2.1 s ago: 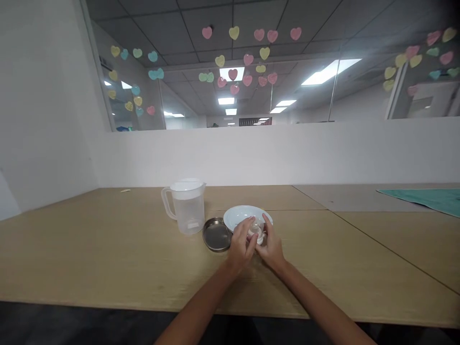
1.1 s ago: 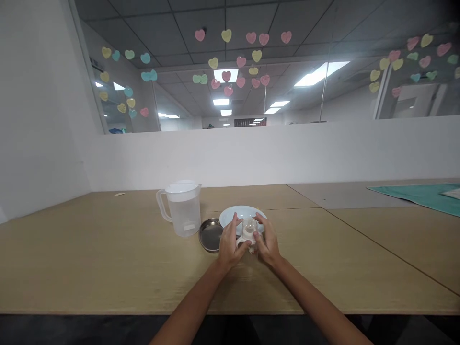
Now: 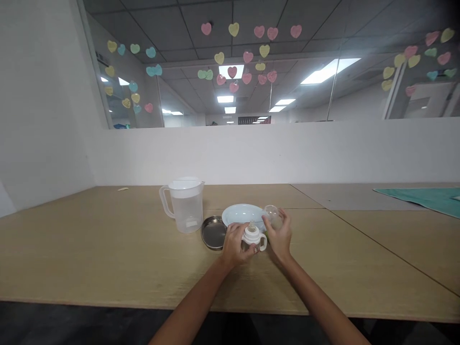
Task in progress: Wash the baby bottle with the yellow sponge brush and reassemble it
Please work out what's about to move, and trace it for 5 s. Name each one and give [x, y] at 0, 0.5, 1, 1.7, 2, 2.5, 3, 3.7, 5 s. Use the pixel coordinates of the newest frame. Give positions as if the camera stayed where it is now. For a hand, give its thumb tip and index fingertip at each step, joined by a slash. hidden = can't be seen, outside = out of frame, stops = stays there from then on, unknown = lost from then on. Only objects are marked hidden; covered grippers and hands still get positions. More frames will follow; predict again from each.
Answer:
clear dome bottle cap: [272, 216] [261, 219] [259, 220] hidden hidden hidden hidden hidden hidden
white bottle screw ring: [252, 233] [251, 232] [250, 231] [251, 231] [251, 230] [252, 231] [252, 231] [281, 214] [272, 215]
silicone nipple with weighted straw: [252, 228] [251, 226] [250, 226] [251, 226] [251, 225] [252, 227] [252, 226] [281, 214] [273, 215]
left hand: [255, 246]/[253, 226] [254, 243]/[251, 224] [253, 243]/[250, 224] [253, 244]/[250, 225] [256, 246]/[250, 223] [259, 246]/[246, 216] [258, 248]/[249, 220] stops
right hand: [265, 217]/[278, 208] [263, 223]/[260, 210] [261, 226]/[257, 212] [262, 221]/[258, 227] [249, 236]/[251, 227] [263, 226]/[256, 216] [264, 227]/[262, 212] [272, 215]/[285, 208] [266, 220]/[272, 209]

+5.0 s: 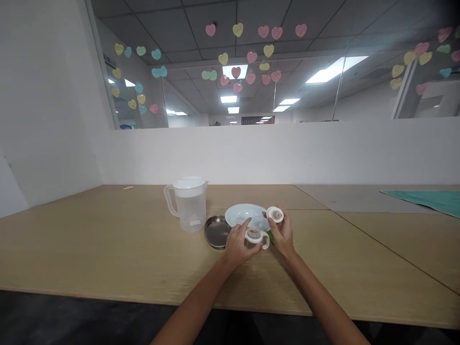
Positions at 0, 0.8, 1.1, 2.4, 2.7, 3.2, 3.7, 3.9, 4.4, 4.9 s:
white bottle screw ring: [275, 215] [264, 221] [268, 217] hidden hidden [254, 225] stops
translucent lidded pitcher: [190, 203] [190, 203] [190, 203] [190, 203] [190, 202] [193, 200] [214, 197] [213, 200] [222, 201] [200, 193]
left hand: [261, 245]/[251, 219] [262, 245]/[252, 219] [264, 248]/[246, 215] [219, 208]/[200, 202] [203, 208]/[173, 209] [204, 209]/[179, 204] [215, 213]/[197, 198] [214, 214]/[201, 198] [217, 218]/[200, 199] [211, 211]/[183, 200]
right hand: [270, 220]/[275, 209] [259, 221]/[257, 218] [263, 221]/[265, 212] [261, 224]/[263, 221] [263, 224]/[262, 223] [272, 222]/[266, 218] [257, 236]/[254, 229] [257, 236]/[253, 227] stops

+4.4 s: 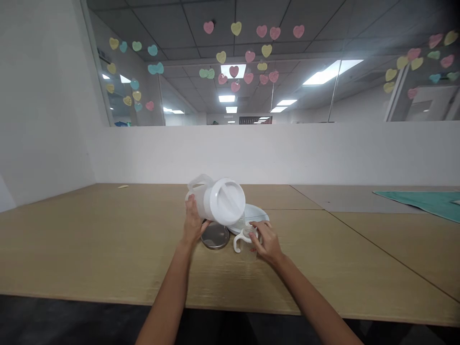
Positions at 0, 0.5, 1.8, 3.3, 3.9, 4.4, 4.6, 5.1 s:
silicone nipple with weighted straw: hidden hidden hidden [234, 217] [220, 207] [206, 205] [208, 213] [213, 220]
translucent lidded pitcher: [218, 201] [196, 193] [185, 204] stops
yellow sponge brush with green handle: hidden hidden [273, 215] hidden [244, 212] [250, 208] [261, 211] [261, 211]
left hand: [213, 218]/[195, 199] [206, 210]/[178, 200] [238, 218]/[241, 216] [235, 208]/[239, 212] [224, 211]/[221, 210] [209, 208]/[208, 207] [212, 213]/[211, 210] [214, 228]/[216, 218]
right hand: [251, 234]/[248, 225] [251, 235]/[248, 225] [272, 226]/[269, 224] unknown

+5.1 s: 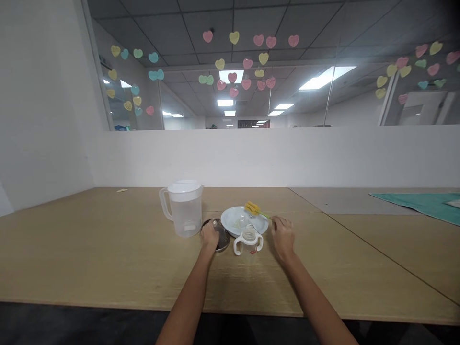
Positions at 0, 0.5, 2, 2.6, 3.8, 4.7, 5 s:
clear dome bottle cap: [241, 222] [241, 222] [235, 216] [213, 219] [216, 222] stops
yellow sponge brush with green handle: [261, 214] [258, 218] [254, 220] [263, 211] [249, 220] [256, 217] [254, 217]
left hand: [214, 232]/[216, 221] [223, 221]/[225, 219] [237, 223]/[233, 211] [214, 220]/[212, 212] [237, 226]/[238, 229] [232, 221]/[234, 219] [229, 218]/[229, 213]
right hand: [274, 222]/[270, 220] [272, 224]/[267, 222] [276, 223]/[273, 223] [283, 223]/[280, 222] [266, 218]/[266, 225] [285, 214]/[277, 221] [285, 214]/[276, 222]

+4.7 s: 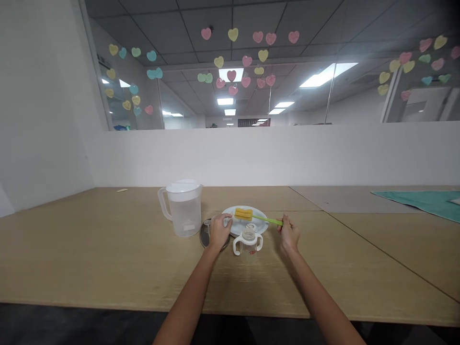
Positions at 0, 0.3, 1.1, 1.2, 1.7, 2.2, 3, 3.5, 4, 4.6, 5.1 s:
clear baby bottle with white handles: [248, 244] [248, 244] [248, 244] [248, 244] [248, 244] [248, 244] [248, 244] [248, 244] [248, 243] [256, 244] [234, 218]
white bottle screw ring: [251, 227] [251, 227] [251, 227] [251, 227] [237, 224] [223, 221] [217, 222] [220, 231] stops
yellow sponge brush with green handle: [256, 217] [254, 216] [260, 217] [261, 215] [259, 224] [260, 220] [261, 220] [261, 220] [260, 219] [262, 213] [269, 197]
left hand: [232, 221]/[233, 218] [228, 218]/[229, 213] [218, 228]/[220, 227] [217, 227]/[218, 228] [238, 226]/[241, 226] [227, 222]/[225, 220] [218, 224]/[217, 222] [221, 238]/[219, 227] [248, 236]/[244, 231] [260, 247]/[254, 231] [240, 221]/[229, 209]
right hand: [285, 213]/[277, 220] [285, 214]/[276, 222] [278, 206]/[273, 215] [280, 204]/[275, 213] [283, 204]/[277, 216] [286, 205]/[278, 216] [288, 206]/[280, 216] [288, 207]/[279, 216] [290, 209]/[282, 217] [284, 209]/[282, 216] [290, 203]/[284, 209]

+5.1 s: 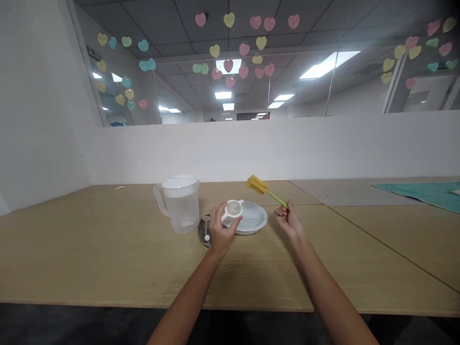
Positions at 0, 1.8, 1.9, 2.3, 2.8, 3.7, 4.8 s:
clear baby bottle with white handles: [232, 214] [262, 240] [259, 239] stops
silicone nipple with weighted straw: [206, 221] [206, 221] [206, 221] hidden hidden [233, 198] [236, 215]
thin wire straw brush: [250, 218] [250, 218] [250, 218] [245, 219] [245, 223] [266, 204] [256, 211]
left hand: [238, 217]/[226, 205] [267, 247]/[260, 227] [263, 244]/[256, 222] [219, 215]/[220, 217] [216, 219]/[211, 227] [231, 204]/[230, 202] [238, 216]/[242, 214]
right hand: [289, 197]/[283, 204] [262, 231]/[268, 233] unknown

